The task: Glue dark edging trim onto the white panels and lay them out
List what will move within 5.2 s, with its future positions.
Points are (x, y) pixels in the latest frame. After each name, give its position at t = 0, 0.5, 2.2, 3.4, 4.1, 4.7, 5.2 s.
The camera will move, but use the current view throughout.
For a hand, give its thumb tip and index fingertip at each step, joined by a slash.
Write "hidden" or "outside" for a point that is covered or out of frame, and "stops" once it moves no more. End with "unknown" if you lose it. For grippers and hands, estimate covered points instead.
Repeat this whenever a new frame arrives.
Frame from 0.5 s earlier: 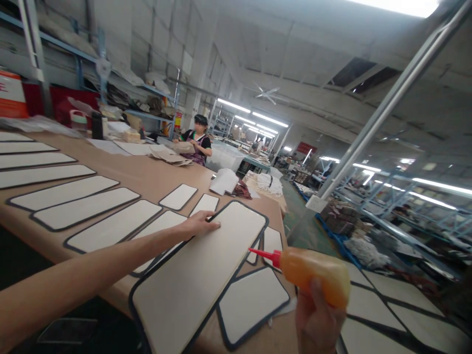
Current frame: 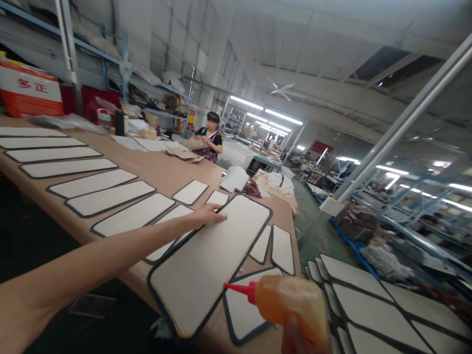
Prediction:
glue squeeze bottle with red nozzle: (288, 304) (293, 263) (285, 281) (345, 322) (314, 317) (289, 307) (287, 302)
long white panel with dark trim: (210, 264) (213, 271) (231, 266) (221, 265) (221, 278) (223, 278) (227, 278)
left hand: (232, 218)/(229, 215) (233, 234)/(234, 226) (233, 239)/(243, 222) (218, 243)/(230, 224) (209, 259)/(221, 238) (209, 266)/(215, 243) (204, 266)/(217, 247)
right hand: (285, 309)/(304, 292) (297, 269)/(313, 261) (288, 286)/(302, 270) (366, 331)/(354, 318) (331, 321)/(321, 315) (302, 309)/(293, 303) (300, 304)/(293, 299)

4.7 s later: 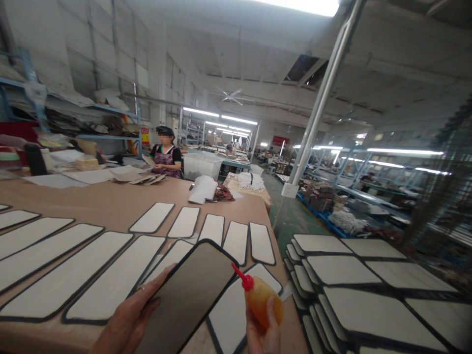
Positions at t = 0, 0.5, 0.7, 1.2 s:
glue squeeze bottle with red nozzle: (262, 300) (258, 297) (257, 295) (252, 291)
left hand: (164, 297)/(171, 268) (159, 300)/(172, 272) (162, 302)/(174, 275) (165, 303)/(178, 276)
right hand: (273, 297)/(266, 294) (269, 293)/(264, 291) (268, 292)/(263, 288) (263, 287)/(259, 284)

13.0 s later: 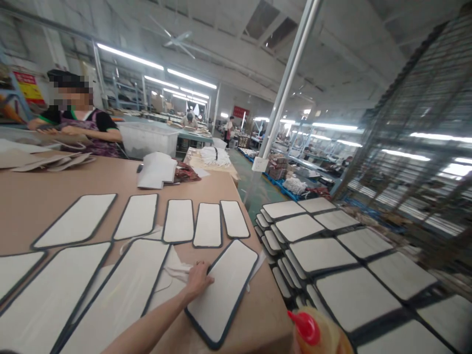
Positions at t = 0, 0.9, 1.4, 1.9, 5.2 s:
glue squeeze bottle with red nozzle: hidden hidden hidden (349, 277) (275, 254)
long white panel with dark trim: (224, 289) (217, 280) (215, 271) (214, 273) (52, 350)
white panel with dark trim: hidden (229, 295) (219, 295) stops
left hand: (210, 278)/(210, 267) (198, 266)/(214, 257) (205, 266)/(218, 253) (220, 248)/(228, 244) (102, 260)/(119, 257)

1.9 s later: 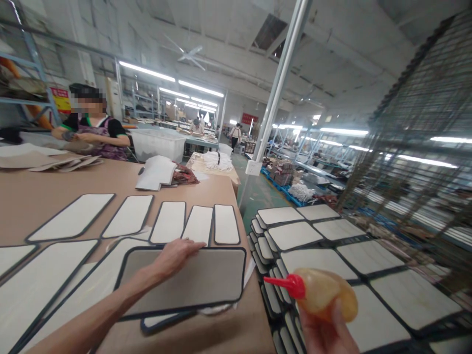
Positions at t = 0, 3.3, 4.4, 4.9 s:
glue squeeze bottle with red nozzle: (323, 294) (225, 260) (220, 266) (216, 260)
long white panel with dark trim: (183, 278) outside (17, 322) (26, 331)
left hand: (193, 252)/(204, 248) (41, 253)/(68, 252) (63, 248)/(88, 244) (63, 260)/(73, 263)
right hand: (335, 292)/(326, 281) (224, 265)/(232, 235) (217, 269)/(239, 249) (211, 263)/(234, 248)

